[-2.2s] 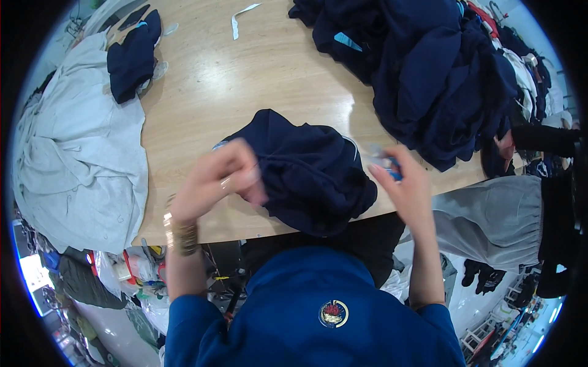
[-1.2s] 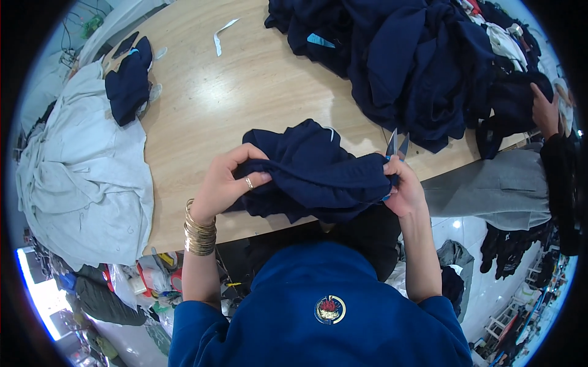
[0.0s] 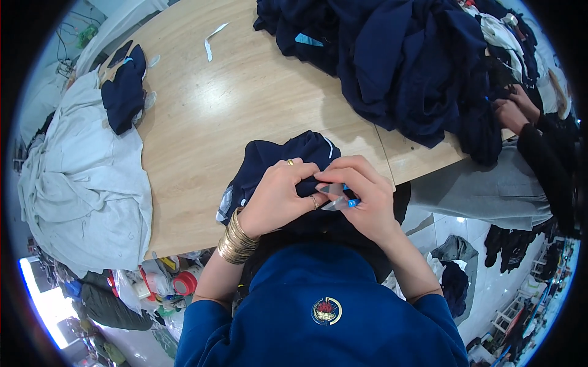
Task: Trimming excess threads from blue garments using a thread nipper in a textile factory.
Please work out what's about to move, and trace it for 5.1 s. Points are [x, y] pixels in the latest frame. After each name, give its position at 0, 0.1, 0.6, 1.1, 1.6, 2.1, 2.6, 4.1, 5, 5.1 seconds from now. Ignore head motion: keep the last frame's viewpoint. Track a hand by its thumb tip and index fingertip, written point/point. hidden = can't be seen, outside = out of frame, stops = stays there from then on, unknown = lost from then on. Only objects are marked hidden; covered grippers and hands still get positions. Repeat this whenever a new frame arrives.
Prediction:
navy garment with elastic waistband: [294, 179] [294, 178] [300, 188] [302, 193] [304, 195] [304, 195] [304, 198] [310, 187] [308, 192] [308, 193]
blue-handled thread nipper: [344, 195] [344, 191] [357, 182] [365, 182] [356, 188] [354, 187] [350, 189] [365, 194] [366, 179] [365, 178]
left hand: [327, 196]/[317, 182] [327, 197]/[316, 185] [329, 186]/[329, 173] [322, 175]/[319, 173] [326, 175]/[323, 173] [327, 173]/[326, 173] [330, 174]/[328, 172] [306, 195]/[309, 176] [310, 207]/[313, 188] [314, 208]/[319, 189]
right hand: [335, 185]/[330, 175] [334, 183]/[331, 174] [343, 177]/[345, 167] [354, 190]/[368, 177] [347, 198]/[363, 185] [346, 195]/[360, 185] [342, 198]/[356, 184] [342, 189]/[341, 179] [344, 184]/[347, 183] [343, 186]/[348, 184]

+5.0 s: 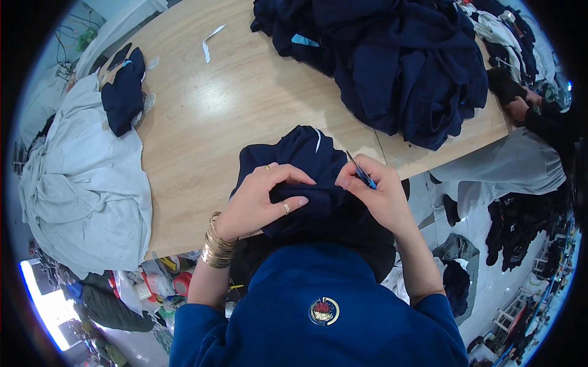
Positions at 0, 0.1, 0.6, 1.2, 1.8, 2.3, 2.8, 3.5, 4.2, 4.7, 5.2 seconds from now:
navy garment with elastic waistband: [303, 186] [303, 188] [307, 193] [284, 194] [301, 174] [291, 179] [293, 180] [278, 196] [304, 186] [302, 179] [300, 181]
blue-handled thread nipper: [362, 173] [361, 172] [354, 156] [305, 172] [321, 135] [302, 128] [308, 125] [300, 134] [331, 120] [366, 134] [340, 156]
long dark thread: hidden hidden hidden hidden hidden hidden hidden hidden [374, 137] [327, 125] [323, 127]
left hand: [306, 201]/[309, 183] [310, 203]/[315, 184] [329, 181]/[326, 173] [277, 140]/[277, 145] [280, 119]/[281, 122] [283, 125]/[286, 125] [268, 132]/[267, 133] [264, 134]/[262, 142] [317, 159]/[319, 153] [293, 126]/[299, 128] [307, 123]/[312, 124]
right hand: [340, 179]/[343, 177] [339, 180]/[344, 179] [340, 163]/[347, 156] [300, 179]/[305, 166] [308, 146]/[311, 142] [295, 138]/[306, 137] [309, 136]/[321, 136] [289, 145]/[302, 140] [306, 129]/[309, 132] [349, 142]/[361, 127] [332, 167]/[343, 150]

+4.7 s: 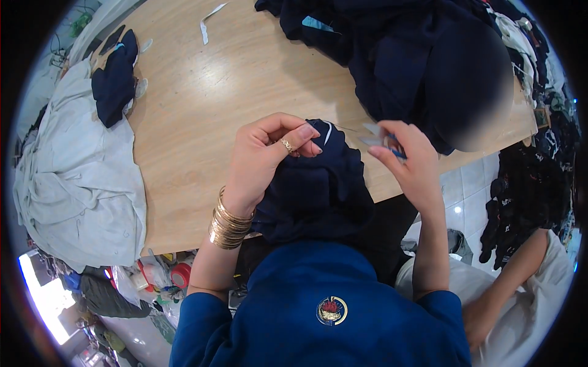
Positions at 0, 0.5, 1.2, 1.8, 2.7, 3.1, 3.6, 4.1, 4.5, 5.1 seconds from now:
navy garment with elastic waistband: [311, 183] [309, 187] [305, 193] [302, 182] [286, 177] [287, 176] [287, 179] [295, 180] [302, 177] [309, 176]
blue-handled thread nipper: [386, 142] [355, 164] [339, 165] [380, 149] [357, 167] [347, 150] [358, 150] [368, 148] [380, 152] [389, 161]
long dark thread: [345, 128] [341, 130] [341, 125] [270, 88] [200, 128] stops
left hand: [307, 129]/[313, 132] [324, 129]/[328, 129] [325, 127]/[330, 126] [225, 104]/[225, 88] [253, 156]/[255, 139] [276, 182]/[275, 159] [285, 171]/[281, 165] [295, 172]/[293, 168] [310, 178]/[313, 165] [330, 184]/[328, 178]
right hand: [367, 150]/[380, 133] [346, 176]/[359, 158] [336, 178]/[347, 159] [359, 165]/[370, 146] [324, 166]/[332, 149] [318, 164]/[317, 157] [324, 159]/[324, 152] [335, 156]/[332, 149] [347, 160]/[344, 152] [368, 161]/[376, 153]

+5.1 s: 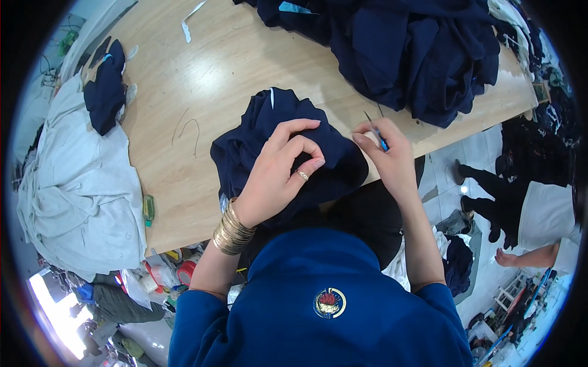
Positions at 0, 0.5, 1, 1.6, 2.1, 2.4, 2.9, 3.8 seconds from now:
navy garment with elastic waistband: [292, 158] [290, 158] [294, 158] [294, 169] [285, 177] [289, 176] [288, 174] [291, 167]
blue-handled thread nipper: [379, 136] [346, 170] [388, 165] [394, 131] [368, 156] [372, 173] [358, 162] [347, 162]
left hand: [316, 165]/[313, 158] [313, 167]/[310, 162] [275, 163]/[268, 162] [295, 163]/[295, 153] [289, 160]/[296, 157] [288, 160]/[296, 154] [297, 160]/[312, 152] [298, 151]/[308, 135]
right hand: [355, 137]/[364, 129] [338, 178]/[353, 166] [355, 170]/[372, 148] [360, 131]/[363, 133] [345, 171]/[362, 140] [342, 187]/[360, 155] [333, 169]/[343, 145] [333, 167]/[344, 149]

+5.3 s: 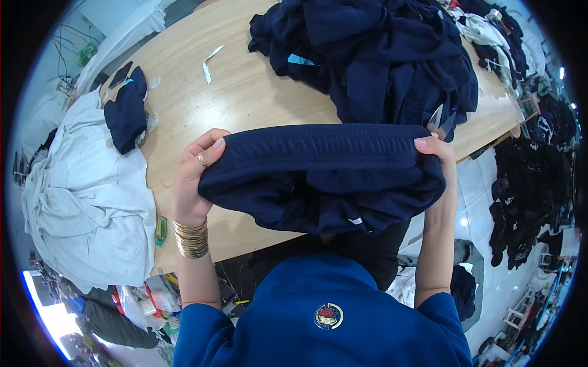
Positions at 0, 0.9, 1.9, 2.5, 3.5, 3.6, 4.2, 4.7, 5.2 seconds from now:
navy garment with elastic waistband: [322, 176] [318, 190] [350, 191] stops
blue-handled thread nipper: [439, 127] [376, 142] [339, 163] [338, 156] [340, 154] [341, 154] [340, 154] [339, 158] [342, 159]
left hand: [218, 143]/[229, 138] [323, 173]/[321, 154] [466, 347]/[463, 341] unknown
right hand: [416, 140]/[415, 128] [357, 150]/[358, 149] [336, 165]/[339, 156] [338, 160]/[342, 152] [340, 155]/[344, 153] [339, 156]/[343, 152] [340, 159]/[344, 151] stops

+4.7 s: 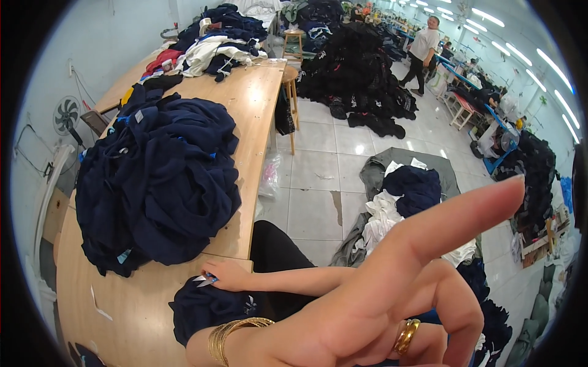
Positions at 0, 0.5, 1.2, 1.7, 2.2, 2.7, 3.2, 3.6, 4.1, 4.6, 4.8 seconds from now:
navy garment with elastic waistband: [214, 306] [214, 306] [214, 306] [214, 306] [214, 306] [210, 318] [209, 319] [211, 320] [210, 321] stops
blue-handled thread nipper: [208, 279] [209, 278] [203, 278] [210, 269] [231, 269] [236, 273] [226, 288] [222, 289] [224, 302] [221, 311] [221, 315]
left hand: [491, 215]/[452, 142] [482, 233]/[439, 146] outside outside outside outside outside outside outside outside outside
right hand: [210, 280]/[205, 273] [211, 278]/[206, 271] [204, 279]/[200, 274] [211, 270]/[207, 263] [229, 271]/[225, 265] [234, 274]/[229, 268] [228, 287]/[221, 284] [224, 288]/[216, 285] [228, 301]/[219, 298] [223, 310]/[218, 307] [223, 313]/[218, 311]

